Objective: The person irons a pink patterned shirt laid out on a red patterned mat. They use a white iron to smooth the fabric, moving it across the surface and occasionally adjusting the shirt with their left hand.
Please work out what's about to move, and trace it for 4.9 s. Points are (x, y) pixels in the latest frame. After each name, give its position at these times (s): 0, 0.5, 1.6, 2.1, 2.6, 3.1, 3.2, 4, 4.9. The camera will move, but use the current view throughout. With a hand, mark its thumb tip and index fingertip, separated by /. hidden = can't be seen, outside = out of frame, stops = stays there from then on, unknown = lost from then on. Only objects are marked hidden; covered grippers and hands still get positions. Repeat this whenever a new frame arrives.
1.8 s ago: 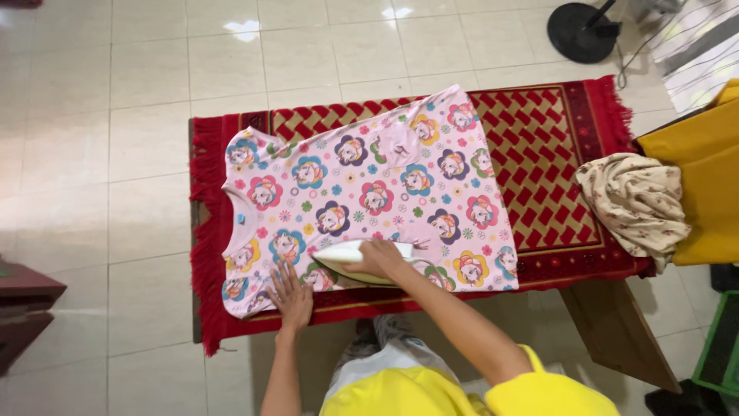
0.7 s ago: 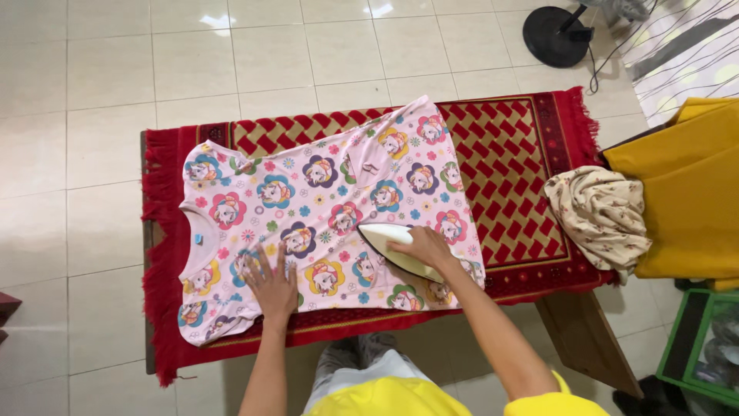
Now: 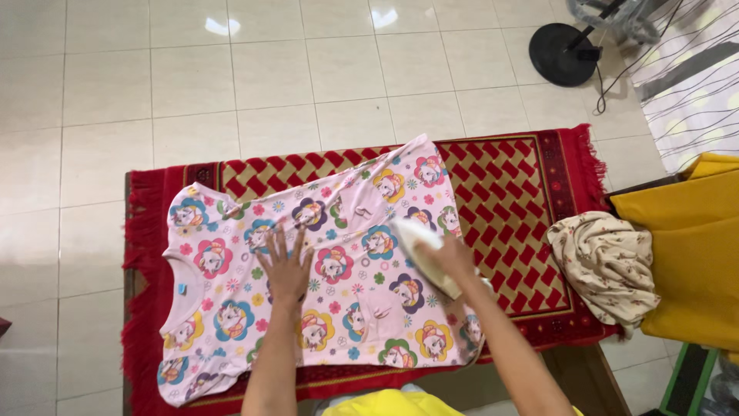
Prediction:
white clothes iron: (428, 257) (415, 260) (322, 263) (296, 225) (253, 244) (243, 286) (215, 265) (280, 293) (236, 351)
left hand: (311, 249)/(302, 226) (350, 241)/(340, 215) (250, 236)/(242, 211) (210, 229)/(194, 205) (209, 265)/(184, 241) (189, 314)/(167, 290) (187, 317)/(167, 292) (184, 330)/(158, 310) (170, 369)/(138, 357)
right hand: (417, 248)/(433, 250) (403, 259)/(417, 258) (305, 259)/(325, 256) (277, 217)/(303, 223) (234, 237)/(264, 233) (222, 285)/(249, 278) (191, 261)/(223, 258) (262, 295)/(290, 293) (214, 361)/(241, 340)

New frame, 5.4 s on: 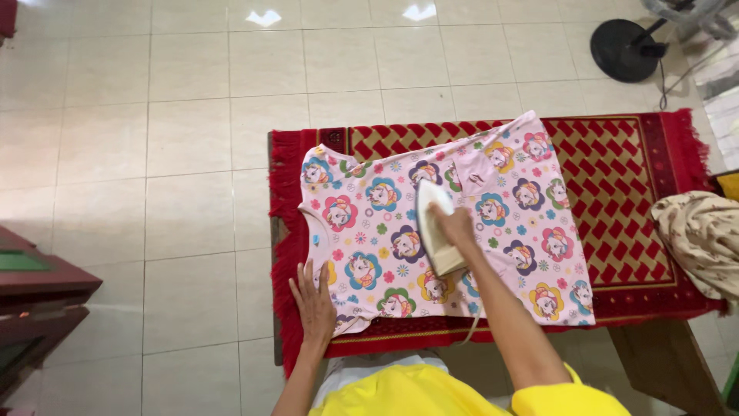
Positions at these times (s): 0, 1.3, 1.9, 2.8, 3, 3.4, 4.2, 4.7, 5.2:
white clothes iron: (439, 226) (437, 191) (430, 199) (425, 242) (474, 213) (455, 226) (541, 212) (545, 186) (541, 179)
left hand: (321, 297)/(322, 263) (366, 236)/(356, 209) (367, 238)/(357, 210) (370, 238)/(359, 211) (368, 238)/(358, 212) (399, 235)/(393, 211) (488, 206)/(478, 183) stops
right hand: (428, 207)/(448, 219) (437, 165)/(440, 175) (440, 175)/(436, 188) (439, 219)/(439, 220) (503, 189)/(502, 193) (473, 205)/(470, 211) (538, 194)/(531, 201) (540, 171)/(529, 179) (541, 161)/(536, 174)

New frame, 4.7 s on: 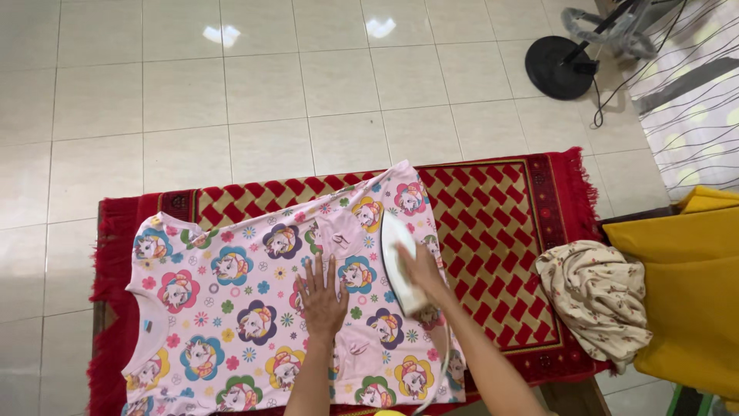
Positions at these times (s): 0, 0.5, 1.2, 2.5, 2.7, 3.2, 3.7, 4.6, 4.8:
white clothes iron: (404, 262) (410, 248) (362, 294) (401, 287) (343, 285) (249, 254) (223, 300) (193, 313) (163, 296)
left hand: (342, 286)/(331, 257) (340, 291)/(328, 264) (252, 349)/(236, 321) (269, 318)/(251, 291) (241, 317)/(217, 291) (199, 333)/(170, 311) (186, 339)/(159, 316) (168, 364)/(133, 345) (167, 370)/(133, 350)
right hand: (395, 247)/(391, 252) (406, 231)/(408, 240) (350, 305)/(367, 287) (389, 293)/(400, 281) (327, 291)/(344, 280) (222, 244)/(252, 242) (199, 300)/(234, 291) (163, 314)/(199, 304) (130, 293)/(173, 283)

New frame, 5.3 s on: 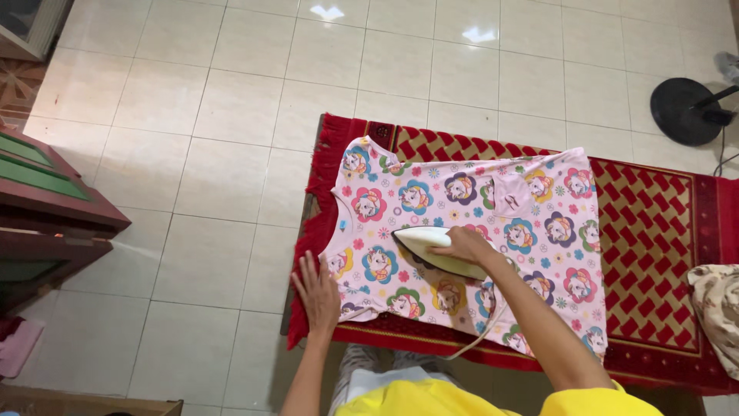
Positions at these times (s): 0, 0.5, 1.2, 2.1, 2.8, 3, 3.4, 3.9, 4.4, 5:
white clothes iron: (439, 250) (365, 281) (501, 247) (556, 237) (582, 242) (579, 203) (586, 279) (567, 295) (561, 336) (535, 355)
left hand: (333, 279)/(320, 255) (309, 285)/(294, 264) (423, 270)/(413, 243) (522, 242)/(520, 214) (521, 244)/(521, 215) (522, 245)/(522, 216) (523, 248)/(523, 221) (495, 310)/(492, 280) (470, 325)/(466, 294) (404, 314)/(392, 282)
right hand: (428, 253)/(448, 247) (354, 301)/(373, 283) (489, 249)/(500, 241) (552, 218)/(554, 232) (583, 224)/(582, 236) (582, 184)/(578, 200) (583, 263)/(582, 272) (563, 273)/(565, 286) (557, 319)/(562, 336) (526, 355)/(536, 347)

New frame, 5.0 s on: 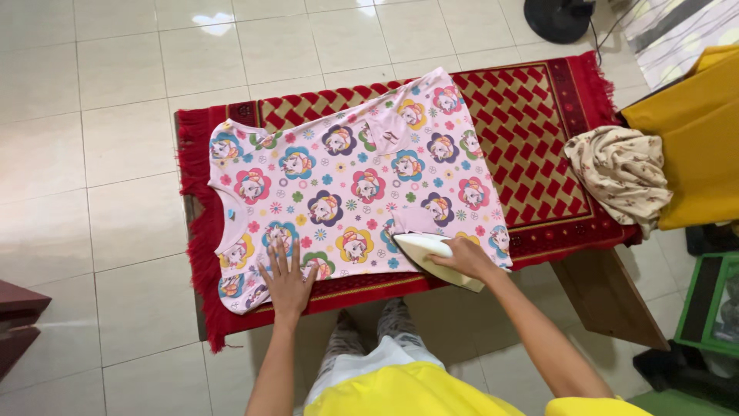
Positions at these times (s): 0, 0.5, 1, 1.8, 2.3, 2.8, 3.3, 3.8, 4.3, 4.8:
white clothes iron: (440, 258) (348, 249) (305, 263) (343, 219) (330, 197) (341, 197) (353, 161) (358, 159) (354, 164) (314, 187)
left hand: (318, 267)/(296, 241) (301, 268)/(282, 245) (250, 284)/(220, 270) (252, 271)/(224, 254) (293, 229)/(271, 208) (301, 207)/(285, 184) (305, 193)/(287, 169) (306, 194)/(289, 170) (293, 191)/(277, 167) (242, 163)/(228, 140)
right hand: (429, 260)/(441, 251) (335, 250)/(353, 243) (291, 272)/(307, 257) (327, 205)/(342, 215) (317, 181)/(336, 183) (327, 179)/(346, 186) (342, 143)/(354, 155) (346, 138)/(360, 151) (344, 144)/(360, 156) (300, 171)/(322, 173)

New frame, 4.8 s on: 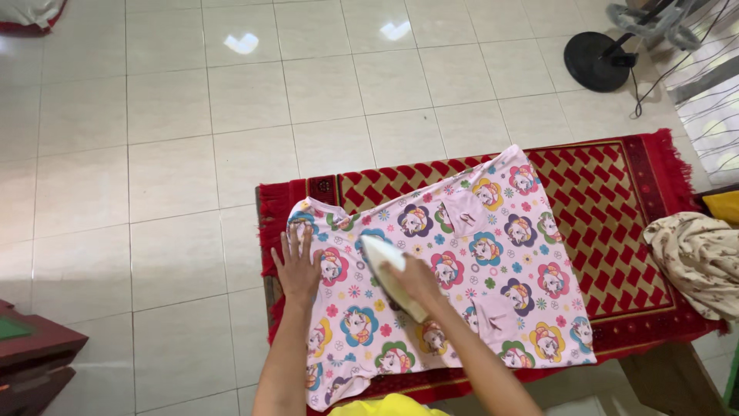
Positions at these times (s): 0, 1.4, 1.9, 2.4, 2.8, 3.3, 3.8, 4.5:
white clothes iron: (394, 276) (370, 289) (399, 315) (371, 265) (379, 324) (416, 272) (422, 267) (513, 266)
left hand: (320, 249)/(307, 226) (336, 328)/(318, 304) (331, 335)/(313, 310) (327, 337)/(310, 313) (327, 336)/(311, 312) (324, 336)/(308, 311) (327, 332)/(311, 307) (423, 284)/(411, 259)
right hand: (383, 262)/(400, 258) (359, 279)/(372, 275) (384, 313)/(396, 308) (355, 254)/(366, 250) (363, 323)/(380, 303) (404, 254)/(425, 262) (413, 250)/(427, 253) (505, 261)/(508, 255)

